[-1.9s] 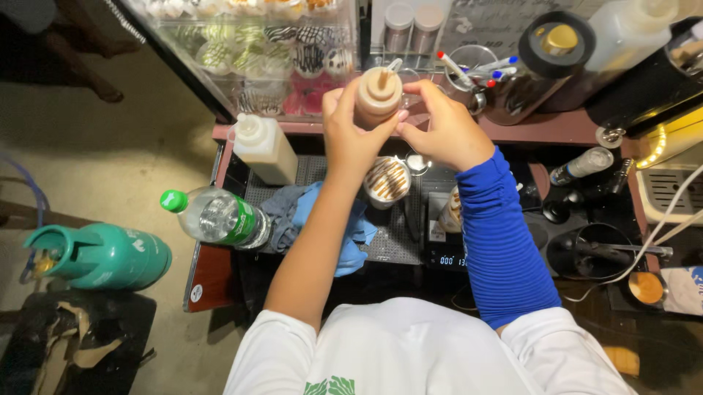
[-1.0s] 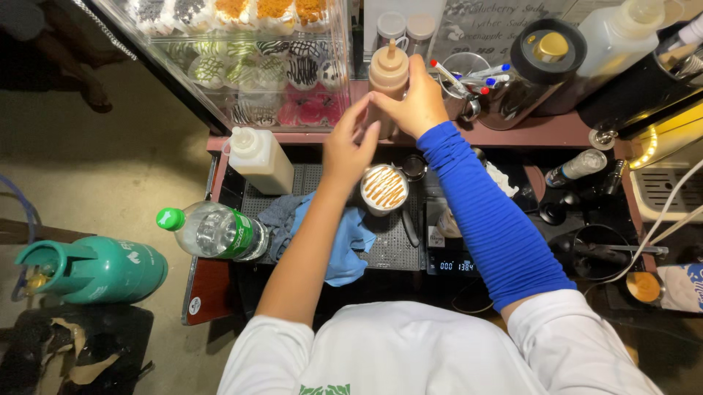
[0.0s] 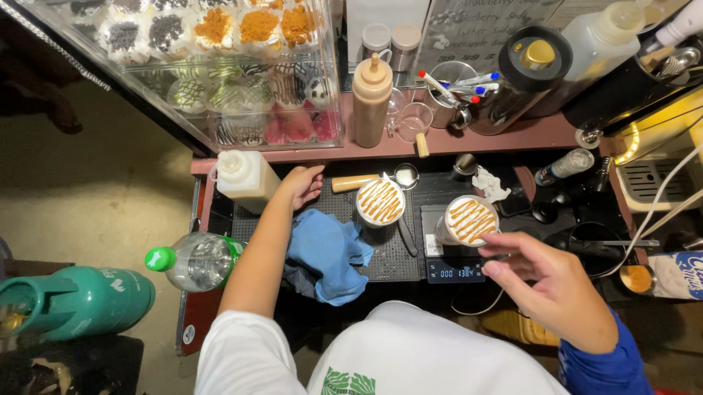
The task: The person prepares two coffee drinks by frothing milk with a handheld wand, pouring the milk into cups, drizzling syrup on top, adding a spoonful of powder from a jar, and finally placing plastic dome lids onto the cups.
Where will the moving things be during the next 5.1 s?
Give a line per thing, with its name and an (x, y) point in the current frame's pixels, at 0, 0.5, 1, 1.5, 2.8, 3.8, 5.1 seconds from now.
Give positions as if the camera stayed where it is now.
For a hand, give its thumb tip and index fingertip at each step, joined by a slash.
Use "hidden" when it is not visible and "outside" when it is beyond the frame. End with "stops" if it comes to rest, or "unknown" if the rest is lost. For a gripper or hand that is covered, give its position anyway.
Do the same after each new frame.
clip-top glass jar of brown crumbs: hidden (311, 176) (310, 181) (310, 190) (310, 185) (357, 337) (379, 359)
left hand: (323, 166)/(321, 172) (323, 194)/(303, 208) (317, 194)/(297, 198) (304, 205)/(289, 203) (304, 178)/(297, 162) (336, 321)/(332, 267) outside/(383, 323)
right hand: (493, 267)/(485, 238) (455, 281)/(449, 250) (457, 299)/(452, 268) (457, 305)/(450, 272) (411, 299)/(403, 280) (360, 325)/(336, 296) (407, 382)/(415, 365)

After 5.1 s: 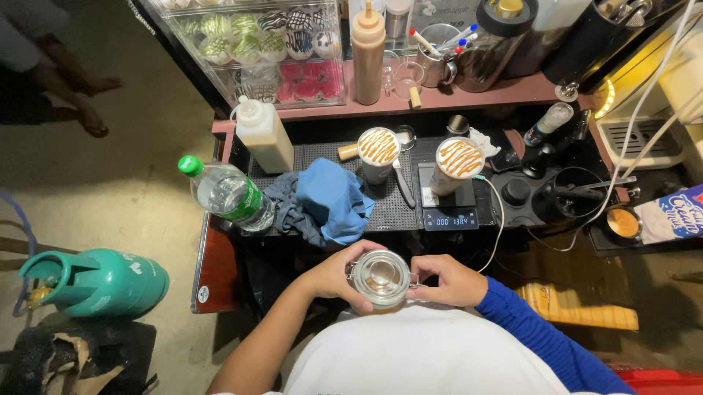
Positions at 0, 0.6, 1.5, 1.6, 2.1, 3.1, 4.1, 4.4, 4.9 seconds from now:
clip-top glass jar of brown crumbs: (381, 281) (395, 274) (388, 214) (389, 211) (386, 200) (362, 154) (348, 155) (332, 166) (329, 174)
small white plastic spoon: hidden (403, 267) (394, 226) (395, 222) (393, 204) (386, 137) (382, 127) (394, 124) (391, 126)
left hand: (367, 309)/(384, 253) (377, 274)/(396, 230) (371, 239)/(392, 177) (371, 236)/(395, 175) (375, 193)/(393, 158) (351, 127)/(367, 110) (331, 125)/(349, 107) (314, 137)/(330, 124) (308, 150)/(326, 139)
right hand: (407, 298)/(415, 285) (414, 271)/(424, 267) (422, 230)/(416, 214) (432, 225)/(424, 211) (422, 209)/(415, 202) (396, 130)/(399, 138) (397, 114)/(397, 123) (412, 113)/(412, 121) (408, 116)/(410, 120)

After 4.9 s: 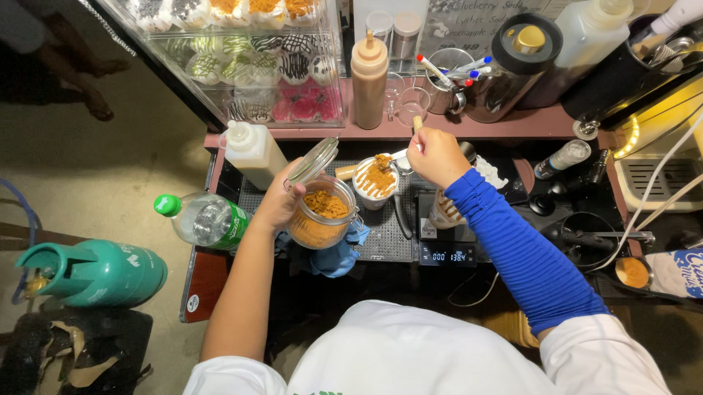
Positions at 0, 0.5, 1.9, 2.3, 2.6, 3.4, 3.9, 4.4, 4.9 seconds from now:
clip-top glass jar of brown crumbs: (321, 213) (322, 213) (326, 215) (326, 216) (325, 215) (381, 218) (429, 204) (447, 205) (434, 198)
small white plastic spoon: (395, 156) (395, 156) (392, 158) (393, 157) (390, 158) (398, 201) (455, 199) (468, 198) (482, 178)
left hand: (297, 192)/(322, 170) (298, 192)/(323, 168) (303, 194)/(328, 170) (303, 194)/(328, 168) (304, 192)/(327, 167) (375, 198)/(397, 170) (445, 181)/(451, 148) (462, 178)/(472, 155) (441, 169)/(456, 144)
right hand: (414, 146)/(416, 150) (407, 152)/(410, 151) (404, 156)/(408, 152) (407, 152)/(409, 152) (403, 157)/(406, 154) (423, 221)/(424, 215) (461, 209)/(457, 209) (483, 191)/(481, 197) (509, 170)/(501, 178)

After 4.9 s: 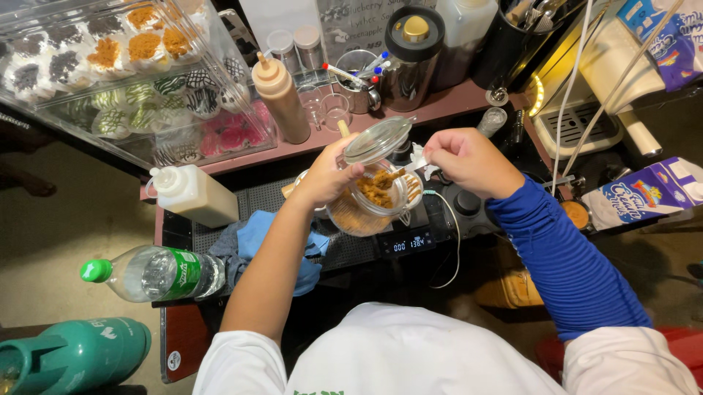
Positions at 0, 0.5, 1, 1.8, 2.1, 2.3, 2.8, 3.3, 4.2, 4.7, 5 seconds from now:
clip-top glass jar of brown crumbs: (367, 199) (326, 229) (327, 238) (326, 239) (327, 239) (327, 239) (326, 236) (343, 222) (362, 234) stops
small white plastic spoon: (409, 168) (420, 168) (419, 168) (410, 179) (409, 180) (409, 181) (414, 177) (417, 177) (372, 225) (358, 230) (372, 216)
left hand: (360, 171)/(377, 142) (300, 207)/(330, 171) (302, 219)/(331, 181) (303, 221)/(331, 184) (304, 221)/(330, 184) (303, 222)/(330, 183) (304, 218)/(330, 177) (328, 203)/(348, 170) (333, 233)/(375, 187) (342, 226)/(377, 186) (339, 224)/(372, 182)
right hand: (430, 155)/(426, 163) (440, 159)/(439, 163) (435, 164)/(437, 164) (429, 181)/(427, 174) (426, 184)/(423, 176) (428, 186)/(425, 178) (434, 195)/(428, 183) (442, 178)/(443, 176) (389, 245)/(390, 237) (370, 236)/(369, 232) (391, 216)/(391, 217)

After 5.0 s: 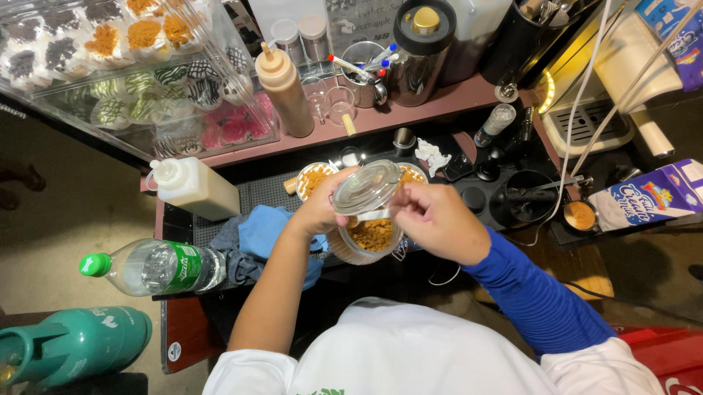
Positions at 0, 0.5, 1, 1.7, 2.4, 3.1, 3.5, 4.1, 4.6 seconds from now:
clip-top glass jar of brown crumbs: (366, 229) (346, 235) (344, 241) (340, 242) (316, 254) (320, 271) (311, 266) (290, 266) (287, 267)
small white plastic spoon: (373, 215) (416, 177) (423, 179) (418, 176) (417, 171) (314, 257) (304, 258) (334, 175) (315, 175)
left hand: (340, 223)/(373, 179) (318, 227)/(354, 187) (313, 235)/(355, 192) (310, 234)/(347, 190) (276, 251)/(319, 201) (283, 270)/(329, 210) (278, 264)/(317, 206) (251, 259)/(286, 221) (250, 260)/(284, 221)
right hand: (393, 215)/(394, 215) (442, 176)/(441, 181) (444, 184)/(443, 180) (441, 190)/(436, 178) (444, 203)/(433, 183) (335, 272)/(330, 262) (321, 258)/(321, 254) (349, 170)/(352, 172) (335, 185)/(330, 181)

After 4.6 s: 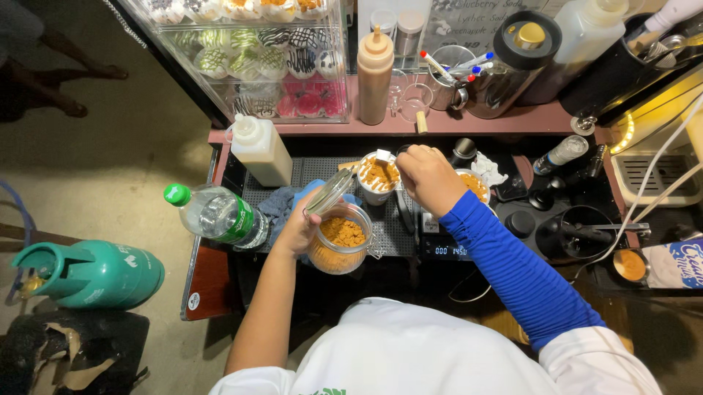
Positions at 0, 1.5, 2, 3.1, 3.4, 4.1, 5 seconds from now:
clip-top glass jar of brown crumbs: (338, 239) (359, 276) (396, 297) (412, 300) (419, 303) (407, 294) (314, 142)
small white plastic spoon: (388, 157) (350, 269) (401, 293) hidden hidden hidden hidden
left hand: (311, 222)/(341, 195) (330, 265)/(381, 221) (362, 292)/(393, 229) (414, 308)/(423, 266) (422, 311)/(431, 268) (402, 321)/(408, 261) (326, 163)/(298, 111)
right hand: (404, 172)/(402, 167) (379, 292)/(362, 276) (395, 338)/(416, 253) (449, 284)/(445, 271) (435, 279)/(437, 272) (430, 269)/(409, 272) (400, 270)/(374, 256)

